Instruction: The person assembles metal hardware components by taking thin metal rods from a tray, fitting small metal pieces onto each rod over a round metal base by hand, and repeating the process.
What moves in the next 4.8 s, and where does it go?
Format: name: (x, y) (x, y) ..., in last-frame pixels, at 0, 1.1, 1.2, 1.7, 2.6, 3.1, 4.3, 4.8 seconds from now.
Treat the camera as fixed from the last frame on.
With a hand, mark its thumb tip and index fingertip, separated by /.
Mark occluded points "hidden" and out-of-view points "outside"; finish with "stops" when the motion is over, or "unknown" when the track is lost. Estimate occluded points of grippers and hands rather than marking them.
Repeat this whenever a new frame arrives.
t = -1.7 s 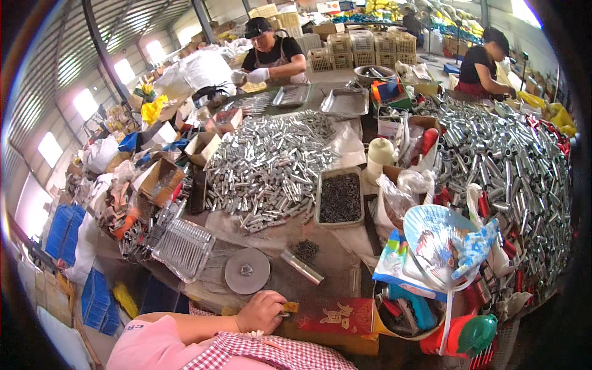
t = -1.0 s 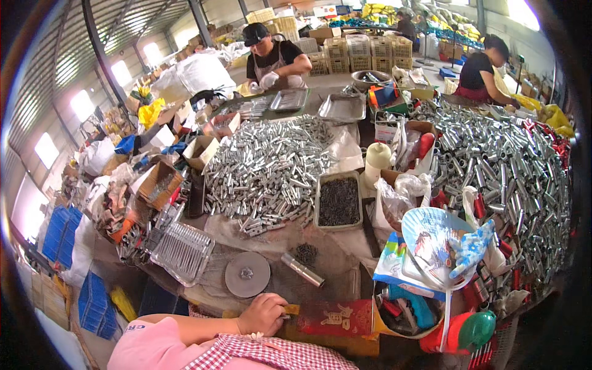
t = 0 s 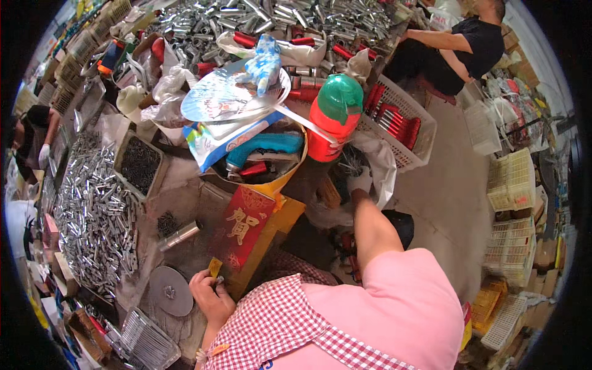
thick shiny metal cylinder: (179, 237) (185, 230) (190, 224) (197, 225) (205, 240) (206, 242) (183, 256) (183, 256)
bunch of thin metal rods: (351, 163) (365, 164) (372, 164) (392, 198) (149, 229) (147, 214) (129, 241) (119, 270)
left hand: (219, 284)/(214, 280) (184, 248)/(170, 231) (187, 240)/(177, 224) (187, 232)/(184, 229) (202, 245)/(195, 239) (202, 249)/(197, 239) (185, 304)/(177, 302) (182, 304)/(174, 302)
right hand: (350, 173)/(360, 165) (366, 167)/(376, 153) (371, 166)/(381, 153) (401, 194)/(405, 168) (202, 185)/(198, 155) (192, 188)/(188, 147) (182, 197)/(185, 195) (185, 212)/(175, 211)

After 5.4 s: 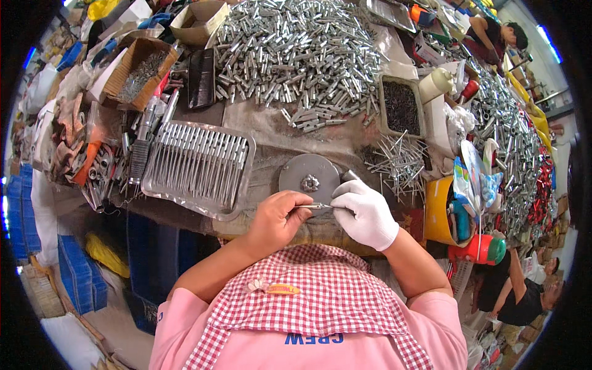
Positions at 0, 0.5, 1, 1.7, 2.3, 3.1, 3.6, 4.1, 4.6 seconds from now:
short metal sleeve: (312, 206) (314, 212) (300, 204) (307, 203) (306, 202) (306, 204) (307, 200) (300, 204) (179, 134)
thin metal rod: (328, 206) (325, 211) (328, 198) (313, 203) (310, 203) (309, 203) (311, 200) (316, 206) (177, 144)
left hand: (309, 211)/(307, 201) (313, 218)/(311, 208) (298, 208)/(296, 201) (305, 208)/(305, 200) (303, 209)/(305, 200) (305, 211)/(305, 201) (304, 207)/(304, 199) (303, 207)/(301, 203) (184, 151)/(180, 136)
right hand: (337, 209)/(335, 205) (334, 215)/(333, 211) (357, 153)/(359, 149) (317, 210)/(314, 204) (316, 208)/(316, 206) (316, 211)/(318, 209) (318, 220)/(316, 205) (323, 212)/(324, 208) (382, 167)/(382, 161)

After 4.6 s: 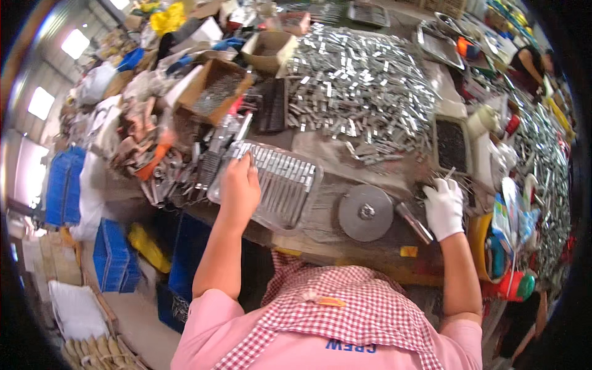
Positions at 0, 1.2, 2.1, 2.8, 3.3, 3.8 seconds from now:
short metal sleeve: hidden (367, 158) (372, 232) (358, 222) stops
thin metal rod: hidden (395, 223) (383, 236) (383, 221) (382, 227) (365, 226)
left hand: (251, 169)/(248, 155) (360, 166)/(363, 162) (364, 236)/(369, 227) (353, 225)/(353, 219) (355, 234)/(354, 228) (355, 232)/(356, 224)
right hand: (427, 200)/(428, 194) (401, 231)/(402, 224) (391, 241)/(391, 237) (413, 174)/(414, 172) (413, 174)/(415, 174) (374, 233)/(370, 224)

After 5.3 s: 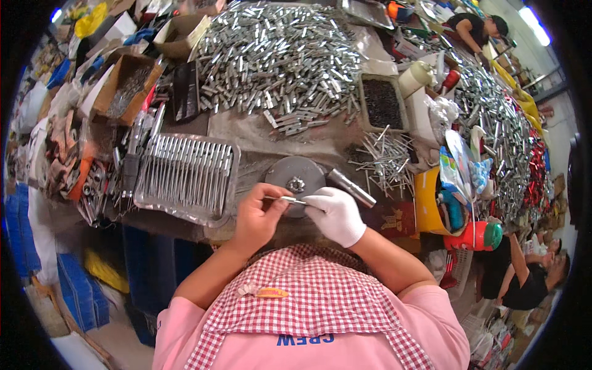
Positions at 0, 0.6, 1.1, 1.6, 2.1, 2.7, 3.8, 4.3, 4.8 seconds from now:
short metal sleeve: (288, 199) (161, 137) hidden hidden hidden hidden hidden hidden hidden
thin metal rod: (303, 203) (160, 148) hidden hidden hidden hidden hidden hidden hidden
short metal sleeve: hidden hidden hidden (269, 100) (307, 188) (307, 204) (296, 201) stops
thin metal rod: hidden hidden (382, 135) (357, 181) (320, 190) (315, 205) (315, 194) (300, 201) (300, 201)
left hand: (284, 200)/(280, 192) (163, 148)/(156, 134) (172, 144)/(160, 137) (271, 121)/(277, 116) (298, 192)/(292, 190) (302, 211)/(303, 202) (292, 206)/(291, 198) stops
right hand: (307, 211)/(306, 203) (360, 165)/(360, 159) (375, 148)/(376, 144) (358, 181)/(356, 173) (325, 195)/(324, 188) (322, 209)/(323, 206) (334, 180)/(329, 172) (303, 205)/(305, 203) (305, 204)/(307, 200)

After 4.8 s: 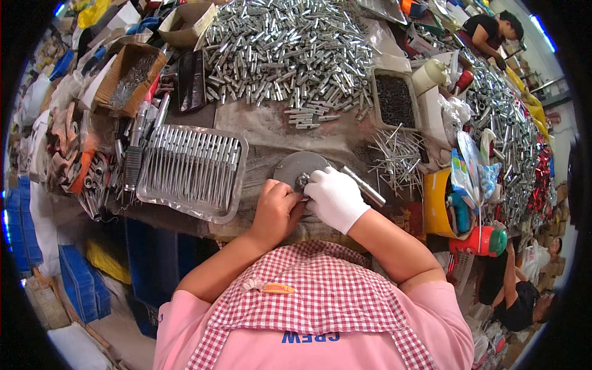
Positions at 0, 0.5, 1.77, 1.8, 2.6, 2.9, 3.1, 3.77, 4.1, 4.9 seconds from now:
short metal sleeve: (304, 198) (307, 198) (166, 135) (166, 134) hidden hidden hidden hidden hidden hidden
short metal sleeve: hidden hidden hidden hidden hidden hidden (311, 128) (318, 199) (305, 196) (308, 198)
thin metal rod: hidden hidden hidden hidden (368, 173) (346, 177) (340, 187) (331, 201) (321, 193) (315, 198)
left hand: (302, 205)/(303, 197) (301, 203)/(301, 197) (168, 145)/(163, 139) (167, 143)/(162, 141) (299, 117)/(299, 109) (295, 120)/(296, 115) (303, 133)/(305, 129) (312, 205)/(314, 196) (304, 200)/(304, 192) (302, 204)/(302, 196)
right hand: (314, 202)/(316, 198) (318, 208)/(316, 195) (377, 149)/(378, 147) (376, 148)/(377, 146) (372, 175)/(369, 166) (355, 187)/(352, 182) (348, 196)/(347, 190) (338, 207)/(338, 202) (333, 196)/(334, 180) (323, 204)/(319, 198)

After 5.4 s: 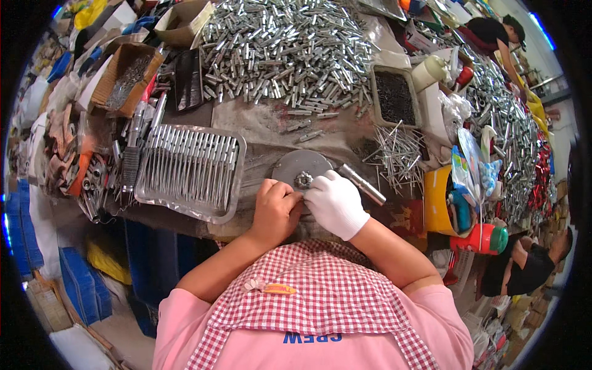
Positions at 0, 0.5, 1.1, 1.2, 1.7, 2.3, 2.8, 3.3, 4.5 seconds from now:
short metal sleeve: (302, 194) (301, 193) (300, 199) (287, 190) (177, 126) hidden hidden hidden hidden
thin metal rod: (306, 194) (306, 193) (315, 200) (305, 200) (175, 138) hidden hidden hidden hidden
short metal sleeve: hidden hidden hidden hidden hidden hidden (310, 153) (316, 193) (300, 196)
thin metal rod: hidden hidden hidden hidden hidden (368, 144) (346, 175) (331, 195) (326, 190)
left hand: (300, 203)/(302, 194) (298, 201)/(298, 193) (301, 203)/(299, 198) (292, 197)/(291, 187) (173, 138)/(170, 126) (297, 135)/(295, 125) (318, 159)/(316, 153) (312, 196)/(311, 190) (301, 199)/(297, 195)
right hand: (309, 201)/(313, 199) (310, 201)/(312, 195) (321, 206)/(317, 197) (307, 210)/(306, 202) (382, 155)/(380, 150) (377, 146)/(377, 140) (355, 182)/(355, 176) (341, 200)/(339, 196) (350, 143)/(351, 142)

